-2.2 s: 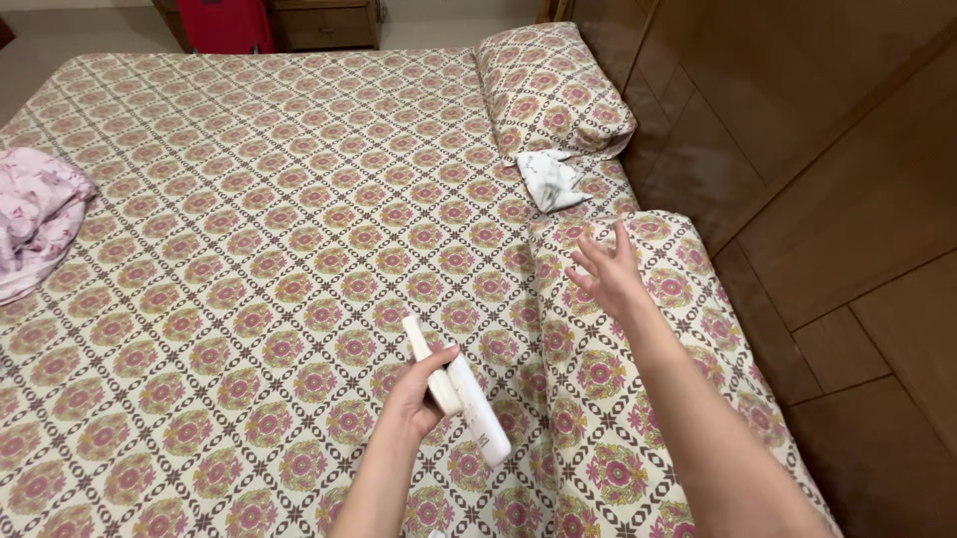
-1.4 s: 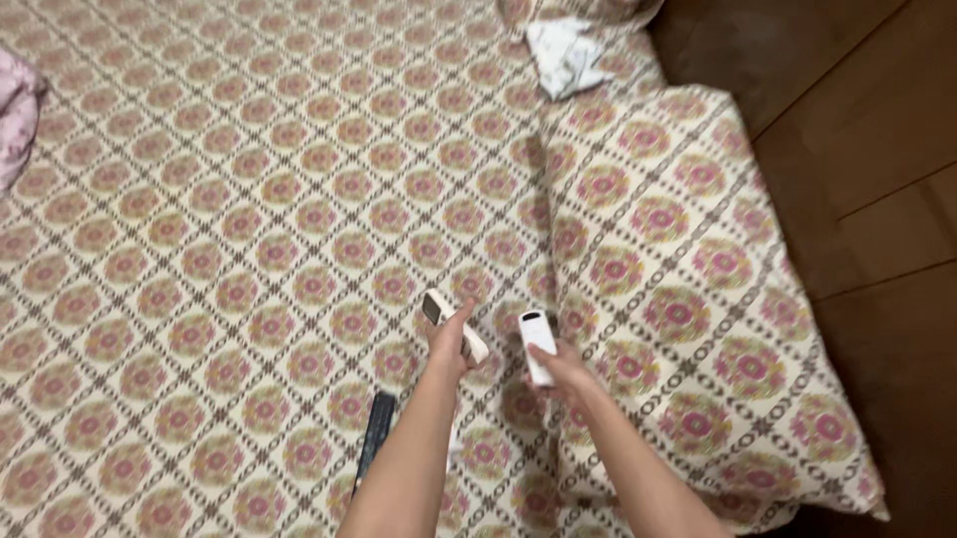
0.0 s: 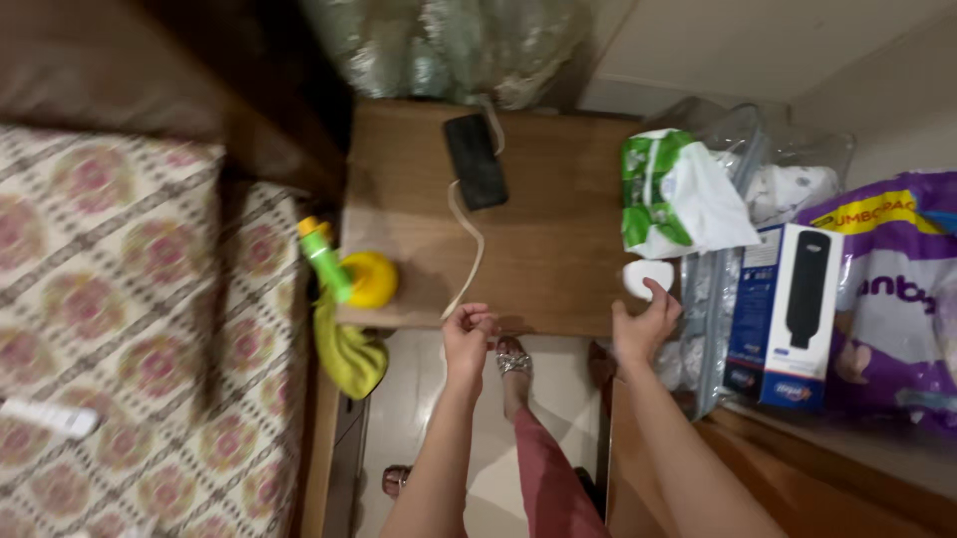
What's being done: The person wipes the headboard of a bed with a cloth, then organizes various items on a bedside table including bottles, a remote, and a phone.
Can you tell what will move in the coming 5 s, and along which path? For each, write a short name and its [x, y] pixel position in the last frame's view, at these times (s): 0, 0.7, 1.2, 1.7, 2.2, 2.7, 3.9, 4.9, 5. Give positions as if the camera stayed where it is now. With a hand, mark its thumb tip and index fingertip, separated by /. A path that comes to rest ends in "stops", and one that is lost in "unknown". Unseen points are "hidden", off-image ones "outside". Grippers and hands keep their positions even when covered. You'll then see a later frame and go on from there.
small round white jar: [648, 278] [655, 314] [597, 338] [388, 444] [198, 436] stops
green and white tissue pack: [680, 194] [695, 217] [523, 303] [327, 478] [172, 480] [153, 488] stops
black smartphone: [476, 160] [476, 160] [476, 160] [476, 160] [476, 160] [476, 160] [544, 197] [259, 337] [278, 340]
white charging cable: [477, 239] [477, 239] [477, 239] [477, 239] [477, 239] [477, 239] [496, 215] [367, 224] [372, 224]
left hand: [489, 321]/[486, 311] [699, 251]/[658, 243] [513, 348]/[510, 346] outside/[304, 537] outside [383, 414]/[355, 414] [493, 265]/[488, 260] [244, 311]/[242, 304] [235, 318]/[230, 310]
right hand: [621, 306]/[647, 284] [656, 306]/[683, 281] [592, 345]/[602, 307] [341, 494]/[340, 440] [195, 504]/[197, 444] [429, 381]/[427, 373] [552, 226]/[549, 224] [277, 364]/[278, 366] [293, 361]/[294, 363]

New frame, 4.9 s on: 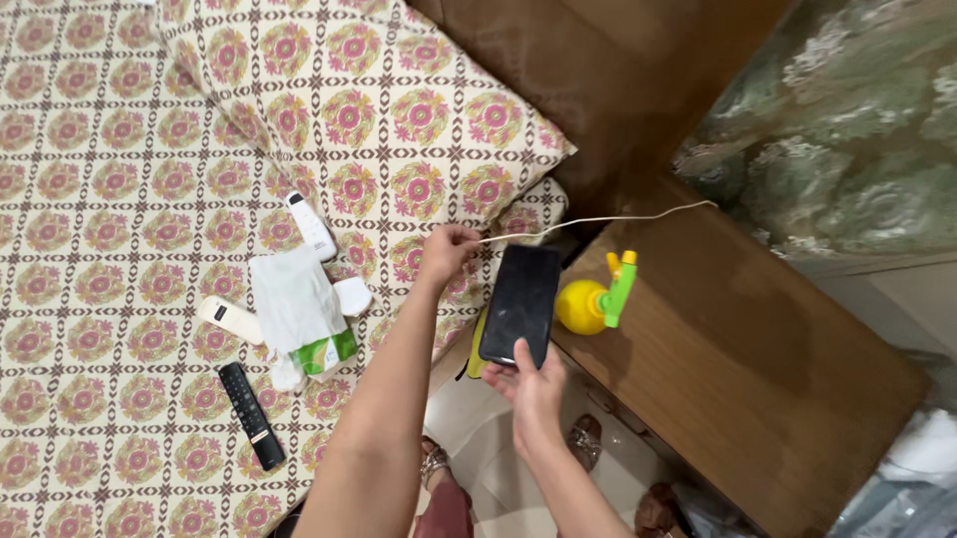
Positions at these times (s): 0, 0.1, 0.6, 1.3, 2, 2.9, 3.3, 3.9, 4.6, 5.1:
black smartphone: [520, 305] [513, 306] [525, 241] [526, 254] stops
white charging cable: [592, 220] [597, 224] [629, 226] [629, 235] [625, 214] stops
yellow and green spray bottle: [594, 305] [594, 305] [594, 305] [602, 304] [719, 492] [594, 469] [540, 419] [529, 408] [526, 417] [526, 417]
yellow cleaning cloth: [477, 353] [477, 353] [477, 353] [477, 353] [477, 353] [477, 353] [477, 353] [477, 353] [565, 384] [903, 467]
left hand: [477, 244]/[478, 237] [468, 247]/[468, 237] [483, 263]/[489, 229] [529, 297]/[528, 268] [638, 363]/[643, 356] [608, 491]/[599, 474] [552, 436]/[539, 423] [532, 414]/[521, 400] [531, 378]/[516, 361] [725, 427]/[708, 392]
right hand: [521, 340]/[513, 338] [513, 332]/[507, 331] [509, 287]/[528, 258] [592, 287]/[642, 260] [746, 439]/[754, 422] [587, 487]/[602, 455] [582, 442]/[577, 403] [518, 363]/[544, 333] [534, 358]/[540, 340] [731, 450]/[758, 424]

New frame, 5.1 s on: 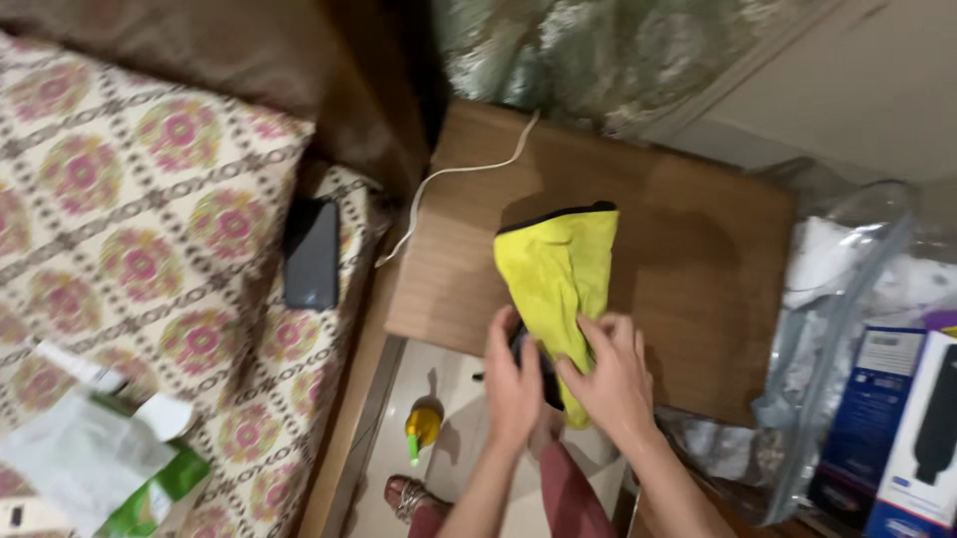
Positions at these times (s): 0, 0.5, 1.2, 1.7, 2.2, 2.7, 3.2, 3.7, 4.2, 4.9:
white charging cable: [444, 172] [461, 194] [487, 138] [468, 113] [524, 106] [487, 142] [488, 118] [489, 123] [493, 149] [493, 149]
yellow cleaning cloth: [561, 291] [618, 273] [498, 262] [525, 165] [629, 201] [503, 220] [628, 247] [471, 290] [710, 331] [697, 218]
left hand: [535, 339]/[512, 308] [458, 214]/[452, 163] [453, 124]/[452, 124] [437, 99]/[432, 71] [476, 86]/[497, 64] [443, 102]/[446, 83] [444, 123]/[442, 121] [452, 189]/[451, 163] [576, 266]/[577, 227] [718, 181]/[693, 139]
right hand: [564, 361]/[582, 317] [572, 274]/[584, 224] [446, 227]/[443, 211] [524, 124]/[506, 93] [614, 169]/[609, 130] [469, 208]/[448, 171] [642, 224]/[652, 187] [450, 319]/[424, 304] [688, 335]/[687, 304] [665, 173]/[667, 133]

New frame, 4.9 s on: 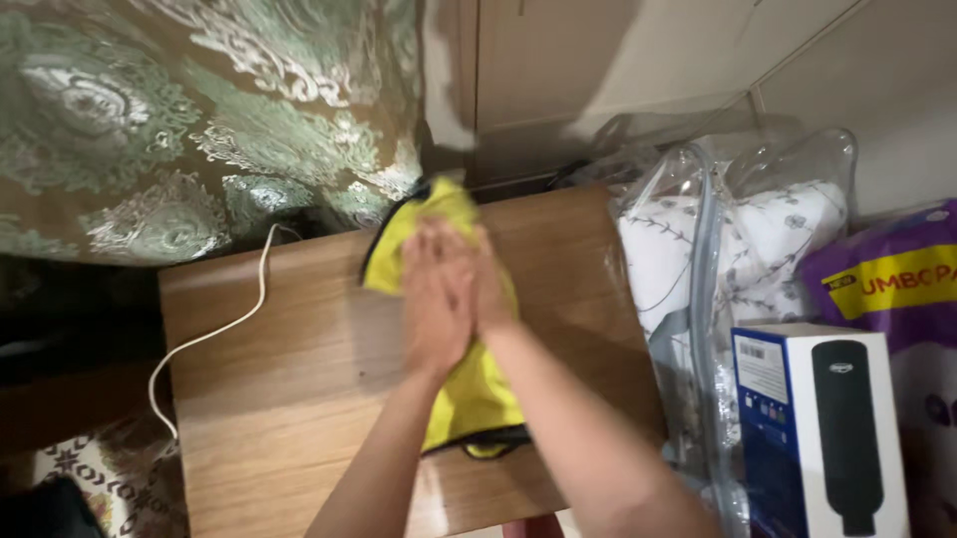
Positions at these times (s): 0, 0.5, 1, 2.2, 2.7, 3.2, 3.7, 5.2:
yellow cleaning cloth: [453, 329] [558, 336] [619, 392] [455, 420] [495, 345] [300, 472] [601, 444] [269, 457]
left hand: [470, 273]/[432, 231] [618, 339]/[594, 265] [641, 464]/[632, 383] [310, 400]/[283, 382] [259, 462]/[226, 446] outside outside outside/[209, 536]
right hand: [437, 265]/[417, 224] [575, 320]/[579, 260] [594, 395]/[614, 365] [403, 455]/[387, 445] [461, 337]/[447, 300] [270, 492]/[226, 488] [565, 429]/[552, 392] [273, 420]/[285, 416]

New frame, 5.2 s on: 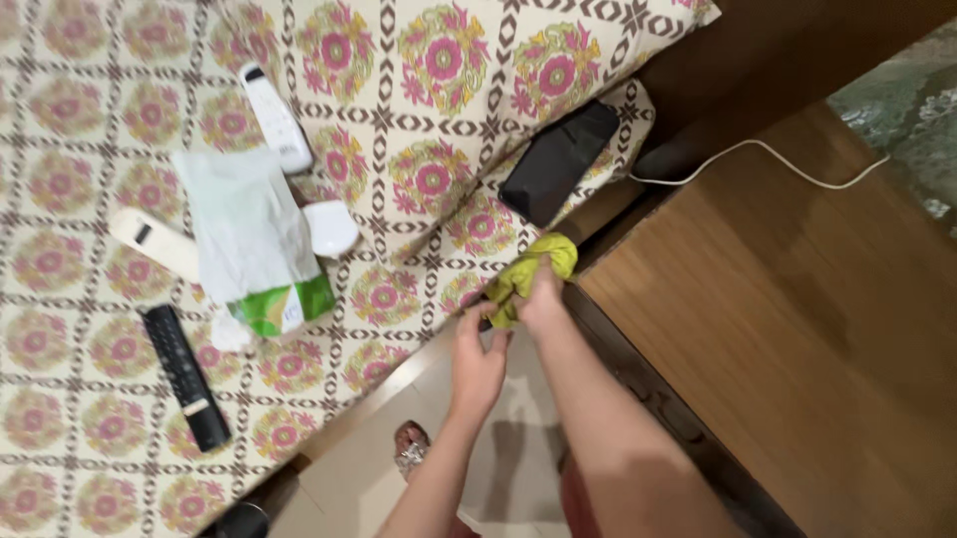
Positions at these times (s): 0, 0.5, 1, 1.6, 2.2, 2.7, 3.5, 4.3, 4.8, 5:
green and white tissue pack: [254, 242] [254, 242] [254, 242] [254, 242] [254, 242] [222, 308] [792, 432] outside outside outside
black smartphone: [559, 163] [555, 178] [605, 246] [766, 335] [762, 367] stops
yellow cleaning cloth: [528, 276] [527, 318] stops
left hand: [502, 326]/[492, 302] [481, 297]/[482, 281] [505, 304]/[518, 296] [635, 424]/[639, 417] [429, 421]/[434, 409] [265, 470]/[268, 457] [701, 413]/[641, 369] outside outside outside
right hand: [545, 250]/[539, 250] [529, 227]/[568, 229] [580, 285]/[572, 283] [730, 376]/[732, 375] [488, 350]/[510, 321] [314, 356]/[324, 333] [755, 501]/[760, 481] outside outside outside

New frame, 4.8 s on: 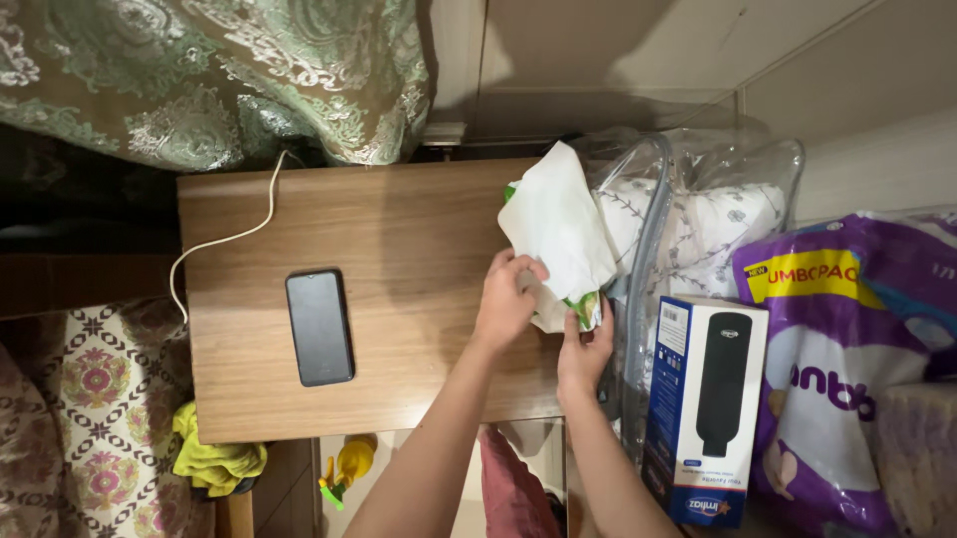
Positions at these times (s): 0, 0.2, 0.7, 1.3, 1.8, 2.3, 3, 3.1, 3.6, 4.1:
green and white tissue pack: [559, 239] [535, 234] [510, 239] stops
left hand: [533, 288]/[542, 277] [485, 281]/[493, 258] [268, 397]/[261, 383] outside outside outside outside outside outside outside
right hand: [569, 314]/[595, 295] [543, 332]/[590, 315] [358, 353]/[361, 337] outside outside outside outside outside outside outside

